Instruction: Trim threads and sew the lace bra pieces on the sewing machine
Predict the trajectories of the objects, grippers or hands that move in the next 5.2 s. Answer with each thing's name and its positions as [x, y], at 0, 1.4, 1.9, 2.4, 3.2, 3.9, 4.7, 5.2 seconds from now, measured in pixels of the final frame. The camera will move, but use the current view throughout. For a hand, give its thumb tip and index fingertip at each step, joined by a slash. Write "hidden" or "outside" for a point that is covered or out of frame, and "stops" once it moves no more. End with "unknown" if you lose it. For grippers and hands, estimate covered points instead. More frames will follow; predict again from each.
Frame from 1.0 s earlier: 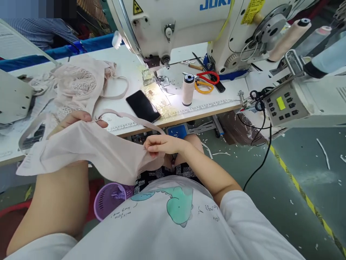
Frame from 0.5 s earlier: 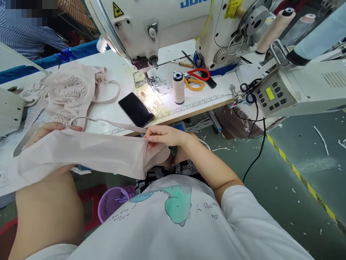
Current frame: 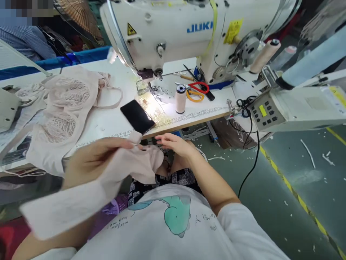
pale pink lace bra: [111, 181] [135, 156] [126, 154] [127, 148] [119, 147] [127, 124] stops
red and yellow handled scissors: [194, 90] [194, 90] [194, 90] [194, 90] [212, 120] [152, 104] [148, 105] [148, 103]
left hand: [132, 151]/[136, 146] [132, 140]/[134, 141] [118, 140]/[116, 142] [117, 131]/[113, 129] [116, 118]/[122, 116] [133, 96]/[134, 99] [135, 100]/[134, 103] [135, 99]/[136, 104]
right hand: [162, 142]/[164, 145] [147, 141]/[144, 143] unknown

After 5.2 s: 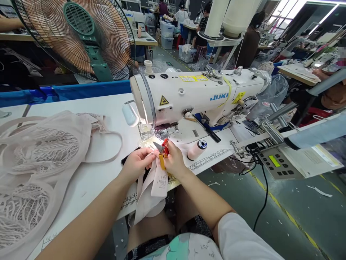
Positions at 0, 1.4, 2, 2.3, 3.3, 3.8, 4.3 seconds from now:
red and yellow handled scissors: [162, 152] [176, 167] [173, 166] [173, 165] [174, 164] stops
right hand: [159, 154]/[164, 153] [168, 177]/[178, 168] [168, 176]/[181, 170] [168, 174]/[181, 169] [169, 172]/[181, 168] [172, 175]/[185, 169] [171, 174]/[183, 168]

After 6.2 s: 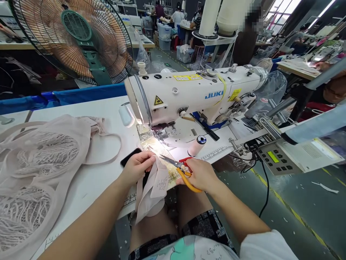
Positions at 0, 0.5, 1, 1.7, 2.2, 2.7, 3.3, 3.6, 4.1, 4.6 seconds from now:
red and yellow handled scissors: [182, 168] [179, 167] [178, 167] [181, 167] [181, 166] [182, 165] [169, 159] [169, 162] [177, 160] [178, 162]
right hand: [175, 181]/[190, 172] [174, 180]/[188, 170] [173, 177]/[187, 170] [177, 180]/[190, 170] [177, 178]/[188, 167] [176, 178]/[189, 172] [167, 169]/[171, 163] [168, 169]/[174, 165] [173, 167]/[175, 160] [175, 166]/[174, 161]

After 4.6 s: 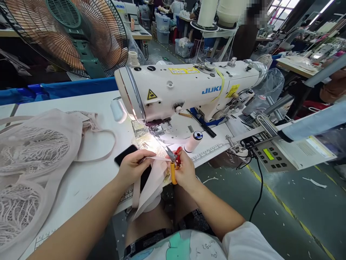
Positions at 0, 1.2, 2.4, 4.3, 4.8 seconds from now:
pale pink lace bra: [150, 183] [149, 178] [145, 182] outside outside
red and yellow handled scissors: [174, 160] [170, 148] [155, 179] [212, 145] [212, 145]
left hand: [151, 160]/[154, 157] [152, 155]/[149, 161] [148, 155]/[143, 155] outside outside/[167, 252]
right hand: [170, 164]/[169, 159] [160, 155]/[164, 152] [159, 170]/[156, 169] unknown

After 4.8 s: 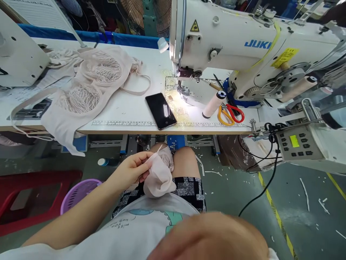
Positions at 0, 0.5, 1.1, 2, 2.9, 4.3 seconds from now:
pale pink lace bra: [159, 174] [162, 168] [160, 167] stops
left hand: [157, 162]/[158, 158] [161, 157]/[158, 161] stops

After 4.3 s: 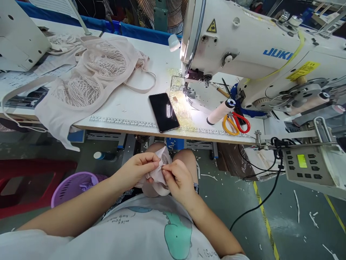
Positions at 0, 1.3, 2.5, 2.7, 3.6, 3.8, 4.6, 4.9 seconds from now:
pale pink lace bra: [157, 174] [156, 176] [155, 176] [156, 176] [160, 182] [163, 182] [160, 179] [163, 180]
left hand: [163, 165]/[157, 169] [166, 163]/[161, 169] [167, 164]/[161, 171] [168, 164]/[161, 170] [170, 165]/[164, 169] [169, 170]/[162, 174] [167, 166]/[162, 169] [169, 166]/[164, 170]
right hand: [167, 172]/[161, 171] [170, 172]/[163, 170] [169, 171]/[163, 171] [170, 170]/[164, 171] [171, 163]/[168, 162] [175, 157]/[171, 161] [259, 199]/[258, 196] [182, 176]/[174, 174]

